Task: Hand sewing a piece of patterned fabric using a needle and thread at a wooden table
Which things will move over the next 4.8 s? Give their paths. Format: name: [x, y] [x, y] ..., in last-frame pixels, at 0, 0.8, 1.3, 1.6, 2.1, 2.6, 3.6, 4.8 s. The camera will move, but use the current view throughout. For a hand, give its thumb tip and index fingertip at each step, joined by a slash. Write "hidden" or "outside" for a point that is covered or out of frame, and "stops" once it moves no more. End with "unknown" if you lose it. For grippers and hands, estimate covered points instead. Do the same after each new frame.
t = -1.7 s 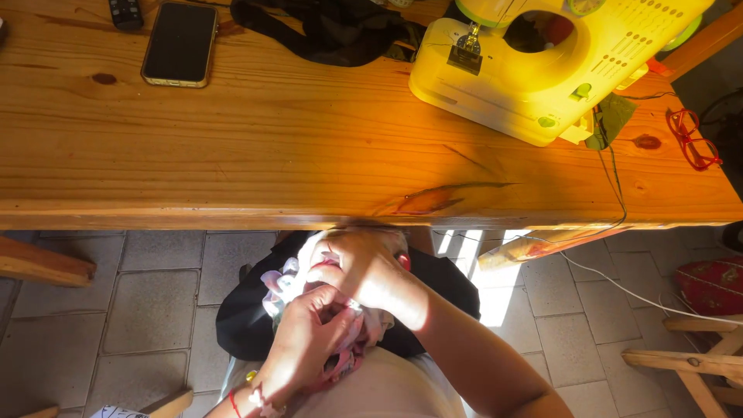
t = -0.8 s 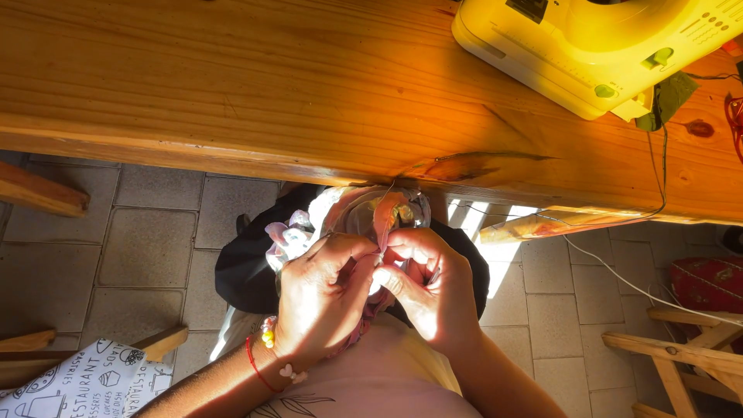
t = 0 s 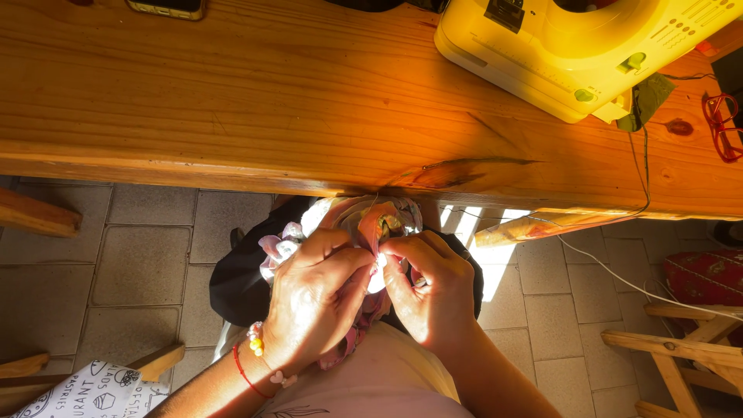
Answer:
red and black scissors: hidden [503, 308] [503, 311] [505, 309] [517, 294] [507, 295] [490, 296] [519, 305]
left hand: [364, 263]/[374, 258] [364, 243]/[369, 247] [368, 249]/[369, 243] [369, 252]/[370, 244] [368, 253]/[369, 244] [367, 258]/[376, 249] [375, 249]/[380, 255] [372, 255]/[372, 256]
right hand: [390, 254]/[383, 258] [404, 256]/[399, 251] [397, 260]/[396, 251] [402, 264]/[398, 249] [409, 260]/[395, 242] [386, 252]/[383, 261] [400, 251]/[403, 226] [416, 269]/[398, 244]

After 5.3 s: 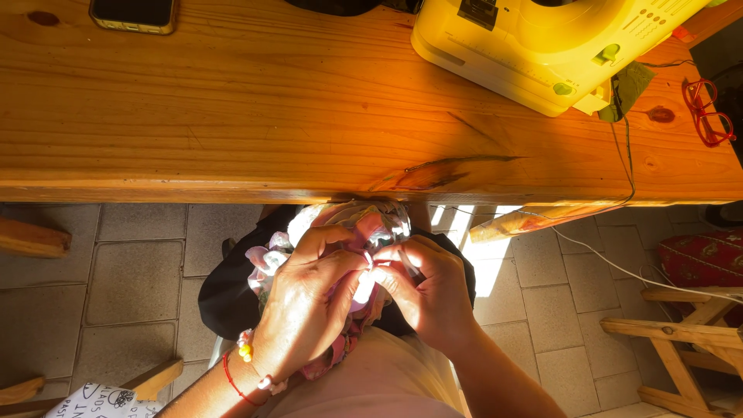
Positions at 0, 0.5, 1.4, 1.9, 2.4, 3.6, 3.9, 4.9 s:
red and black scissors: hidden hidden [472, 287] [500, 309] [502, 308] hidden hidden hidden
right hand: [375, 267]/[376, 263] [381, 258]/[383, 267] [385, 261]/[386, 258] [394, 266]/[391, 260] [391, 268]/[391, 256] [374, 262]/[377, 267] [383, 261]/[380, 263] [367, 266]/[373, 283]

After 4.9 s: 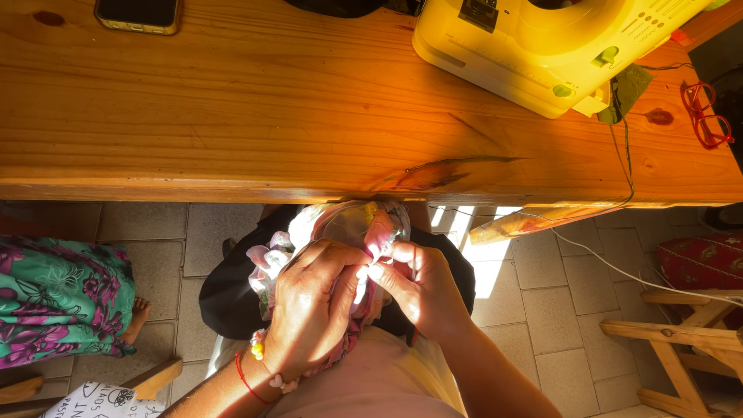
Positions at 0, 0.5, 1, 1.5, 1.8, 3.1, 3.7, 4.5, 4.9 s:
red and black scissors: hidden hidden hidden hidden hidden [495, 316] [497, 302] [468, 281] [467, 279]
right hand: [368, 266]/[373, 283] [387, 259]/[388, 270] [373, 267]/[375, 266] [384, 252]/[379, 257] [376, 254]/[375, 260] [387, 272]/[387, 251] [392, 263]/[391, 258] [395, 250]/[396, 251] [390, 245]/[392, 246]

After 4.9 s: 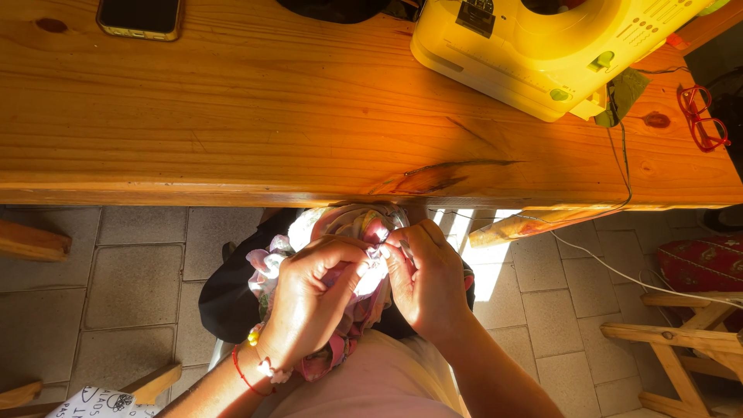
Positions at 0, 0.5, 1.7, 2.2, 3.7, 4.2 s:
red and black scissors: [468, 280] [503, 312] [508, 308] hidden hidden [497, 303]
right hand: [391, 247]/[393, 248] [401, 267]/[392, 265] [398, 271]/[391, 260] [380, 262]/[387, 269] [387, 252]/[396, 267] [417, 269]/[395, 234]

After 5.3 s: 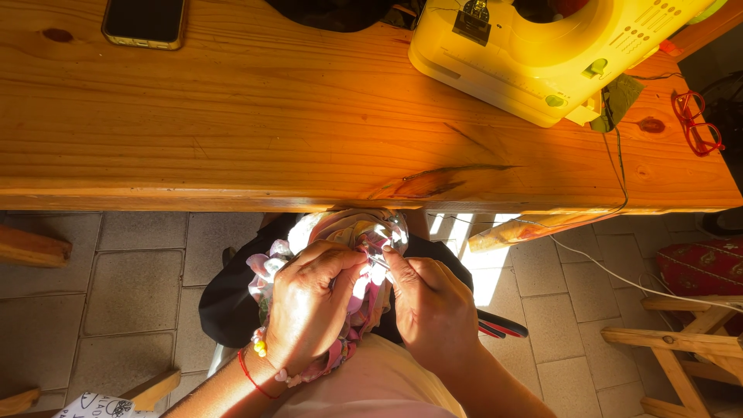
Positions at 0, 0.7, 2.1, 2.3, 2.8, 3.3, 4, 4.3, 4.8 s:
red and black scissors: [497, 325] hidden hidden hidden [497, 302] [499, 328] [500, 326] [505, 325] hidden
right hand: [407, 276]/[390, 251] [377, 266]/[377, 260] [392, 268]/[392, 266] [387, 257]/[393, 263] [420, 261]/[420, 207] [396, 276]/[392, 271] [397, 275]/[391, 261] [414, 276]/[389, 255] [396, 264]/[392, 252]

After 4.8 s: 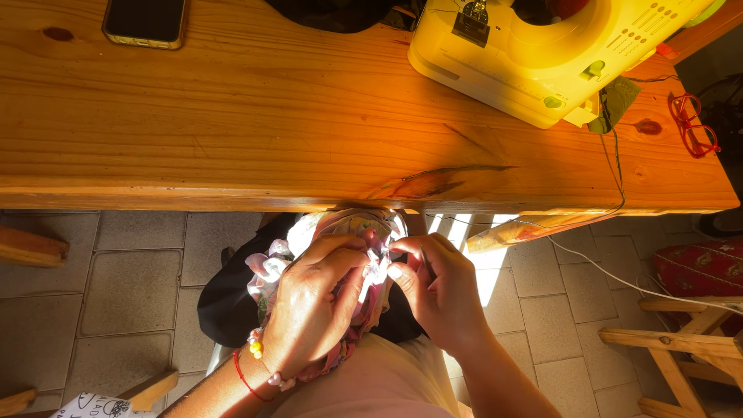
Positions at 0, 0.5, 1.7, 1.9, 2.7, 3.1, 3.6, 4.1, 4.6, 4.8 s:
red and black scissors: hidden hidden [500, 309] [504, 322] [506, 322] [510, 324] hidden hidden hidden hidden
left hand: [362, 263]/[369, 260] [359, 259]/[365, 266] [362, 259]/[368, 260] [360, 259]/[369, 259] [356, 264]/[370, 262] [357, 271]/[369, 259] [360, 265]/[369, 262] [358, 264]/[364, 263] [364, 265]/[369, 272] [345, 281]/[365, 256]
right hand: [395, 264]/[391, 252] [385, 271]/[387, 272] [425, 276]/[398, 239] [415, 275]/[395, 266] [404, 273]/[394, 265] [411, 278]/[390, 253] [395, 267]/[394, 246] [386, 265]/[388, 267] [382, 270]/[386, 270] [380, 278]/[382, 275]

